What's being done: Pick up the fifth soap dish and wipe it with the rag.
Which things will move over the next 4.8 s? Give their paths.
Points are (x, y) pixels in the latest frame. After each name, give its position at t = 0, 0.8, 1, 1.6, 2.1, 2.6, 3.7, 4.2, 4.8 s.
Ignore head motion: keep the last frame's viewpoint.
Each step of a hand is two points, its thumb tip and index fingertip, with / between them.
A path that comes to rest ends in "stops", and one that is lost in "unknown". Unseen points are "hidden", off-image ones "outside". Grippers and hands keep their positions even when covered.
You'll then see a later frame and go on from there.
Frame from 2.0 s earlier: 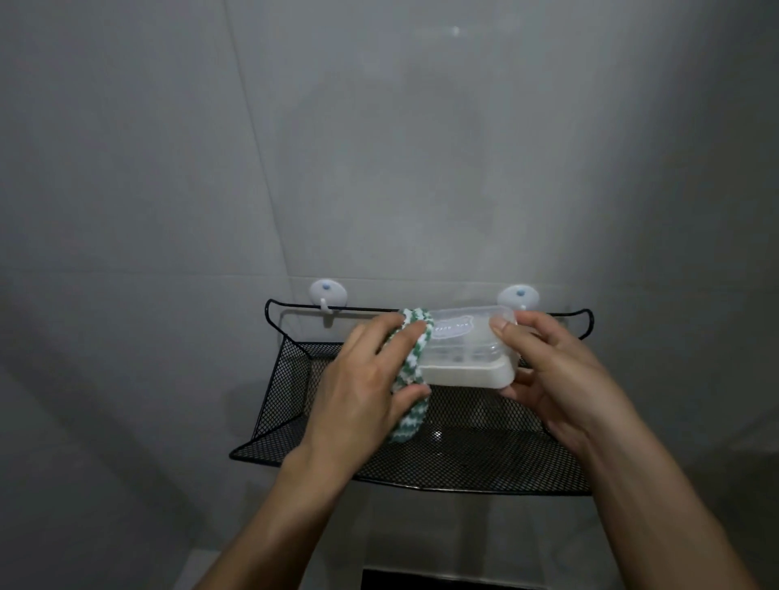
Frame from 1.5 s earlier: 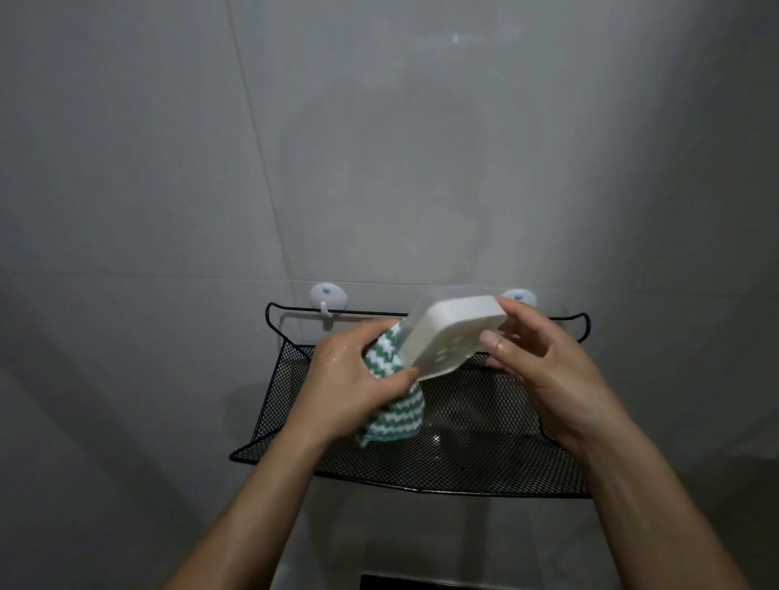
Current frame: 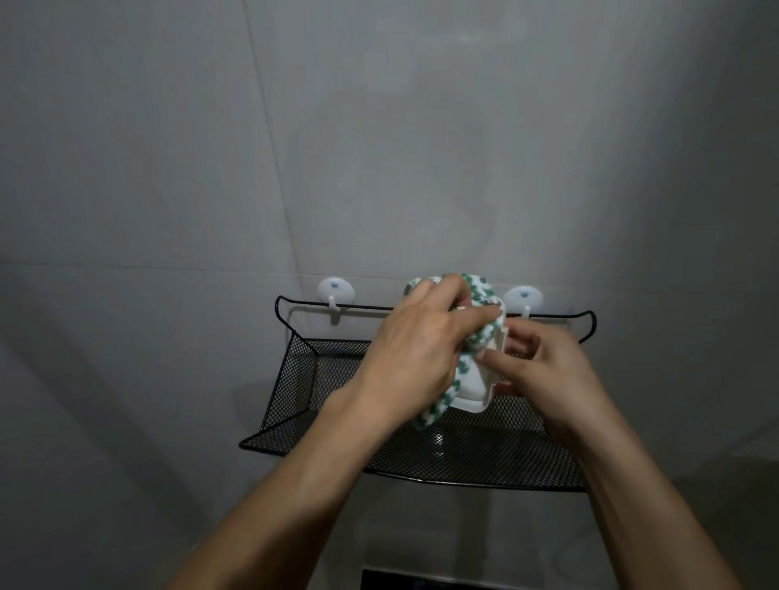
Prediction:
white soap dish with clear hinged lid: (482, 365) (483, 312) (480, 311) (488, 300) (489, 292) (482, 319) (471, 320) (460, 314) (464, 316)
green and white striped rag: (465, 335) (439, 353) (448, 299) (440, 333) (476, 385) (429, 340) (437, 347) (479, 338) (479, 313)
left hand: (465, 330)/(500, 300) (435, 350)/(438, 322) (438, 306)/(445, 261) (434, 346)/(436, 312) (482, 377)/(466, 356) (427, 349)/(432, 334) (447, 299)/(437, 273) (474, 340)/(494, 308) (471, 350)/(511, 319)
right hand: (478, 355)/(471, 332) (488, 327)/(498, 299) (478, 326)/(484, 300) (500, 318)/(509, 295) (497, 316)/(507, 295) (503, 329)/(506, 306) (486, 334)/(483, 317) (502, 330)/(486, 308) (508, 314)/(477, 316)

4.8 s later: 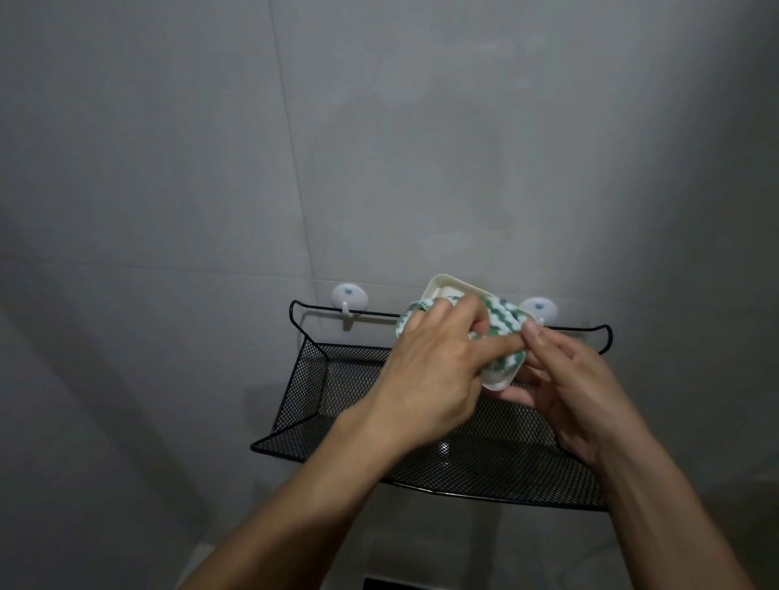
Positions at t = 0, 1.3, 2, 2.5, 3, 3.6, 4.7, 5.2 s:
white soap dish with clear hinged lid: (477, 326) (487, 346) (480, 351) (467, 343) (475, 345) (495, 352) (482, 340) (472, 318)
green and white striped rag: (494, 325) (393, 424) (393, 424) (393, 424) (393, 424) (403, 425) (456, 339) (493, 338)
left hand: (484, 361)/(525, 331) (430, 336)/(429, 313) (436, 378)/(433, 307) (400, 288)/(425, 315) (425, 337)/(427, 312) (387, 415)/(408, 408) (445, 336)/(443, 305) (487, 332)/(495, 307)
right hand: (522, 325)/(491, 327) (515, 379)/(514, 325) (517, 402)/(520, 327) (505, 426)/(509, 327) (518, 386)/(514, 329) (545, 387)/(523, 353) (500, 363)/(487, 334) (509, 349)/(490, 322)

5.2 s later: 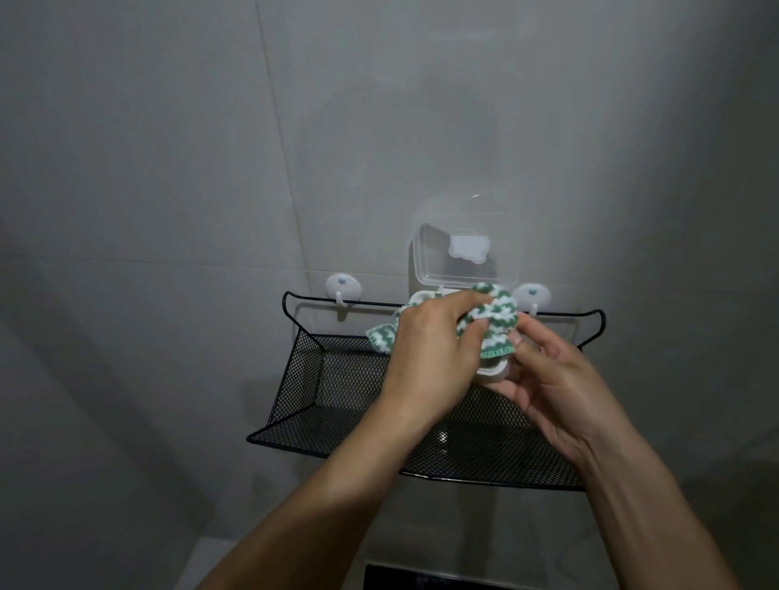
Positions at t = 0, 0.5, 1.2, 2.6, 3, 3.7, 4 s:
white soap dish with clear hinged lid: (465, 304) (481, 308) (480, 312) (469, 325) (468, 309) (466, 323) (486, 343)
green and white striped rag: (484, 321) (469, 333) (469, 323) (435, 326) (488, 329) (484, 350) (435, 362)
left hand: (480, 318)/(488, 292) (516, 378)/(511, 353) (511, 386)/(518, 355) (431, 322)/(420, 303) (483, 324)/(497, 298) (462, 374)/(490, 391) (430, 380)/(437, 389)
right hand: (503, 334)/(483, 308) (516, 334)/(493, 315) (512, 341)/(494, 324) (502, 347)/(492, 320) (508, 337)/(486, 317) (504, 350)/(482, 332) (524, 348)/(512, 338)

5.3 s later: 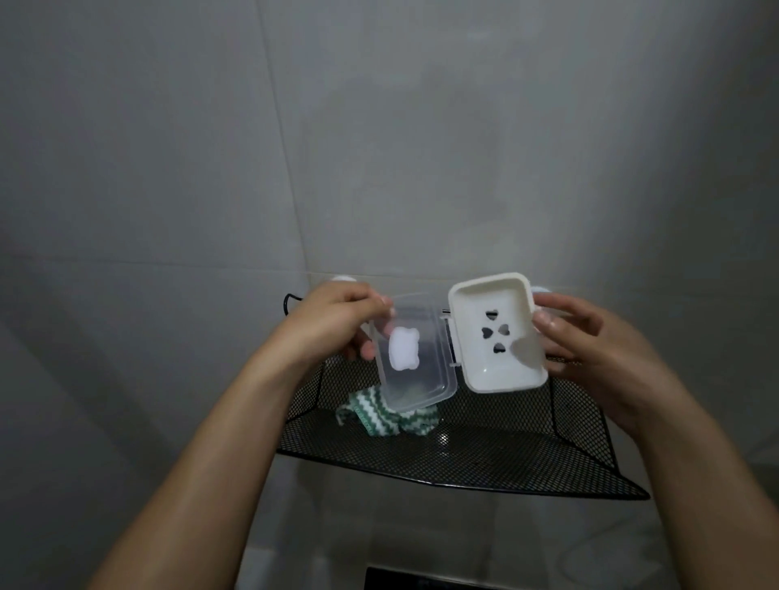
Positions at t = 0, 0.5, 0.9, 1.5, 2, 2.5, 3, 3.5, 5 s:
white soap dish with clear hinged lid: (472, 338) (476, 310) (487, 316) (495, 328) (474, 322) (472, 323) (469, 322) (479, 315) (491, 317)
green and white striped rag: (389, 414) (389, 414) (389, 414) (398, 401) (432, 359) (461, 376) (457, 378) (499, 380) (439, 361)
left hand: (386, 302)/(390, 318) (403, 349)/(418, 355) (406, 369)/(416, 368) (379, 390)/(395, 388) (422, 345)/(428, 336) (455, 361)/(446, 354) (446, 371)/(433, 349) (499, 372)/(518, 343) (431, 369)/(449, 350)
right hand: (541, 320)/(527, 298) (508, 349)/(488, 339) (520, 345)/(503, 332) (535, 356)/(516, 338) (509, 348)/(494, 330) (503, 352)/(481, 345) (501, 351)/(478, 347) (509, 348)/(484, 343) (522, 350)/(501, 347)

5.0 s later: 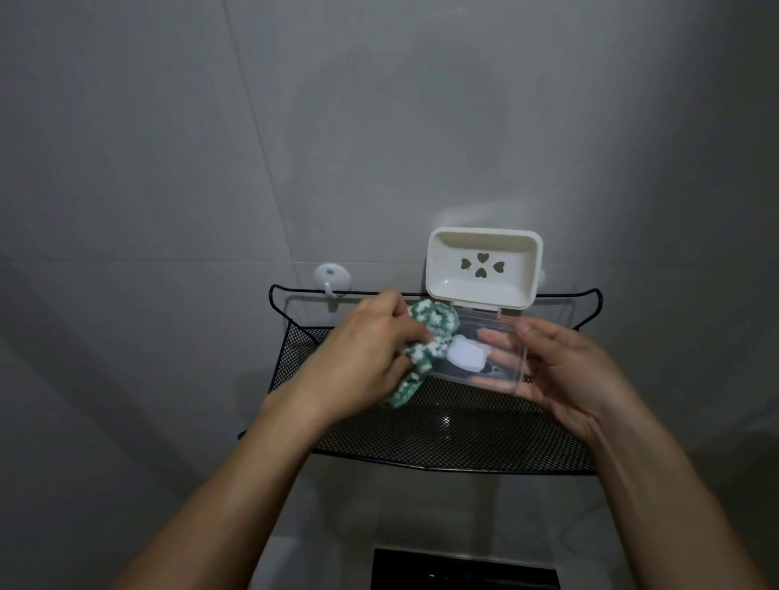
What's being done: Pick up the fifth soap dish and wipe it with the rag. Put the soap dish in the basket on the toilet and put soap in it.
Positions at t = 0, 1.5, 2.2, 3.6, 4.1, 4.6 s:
white soap dish with clear hinged lid: (481, 297) (480, 294) (505, 287) (413, 354) (397, 310) (319, 314)
green and white striped rag: (426, 343) (478, 395) (375, 376) (353, 398) stops
left hand: (421, 352)/(439, 332) (497, 376)/(513, 363) (376, 351)/(392, 337) (377, 264)/(383, 268) (289, 289)/(287, 259) (260, 354)/(261, 283)
right hand: (513, 328)/(492, 327) (506, 325)/(484, 322) (534, 323)/(516, 319) (479, 341)/(473, 342) (457, 333)/(459, 318) (366, 349)/(367, 277)

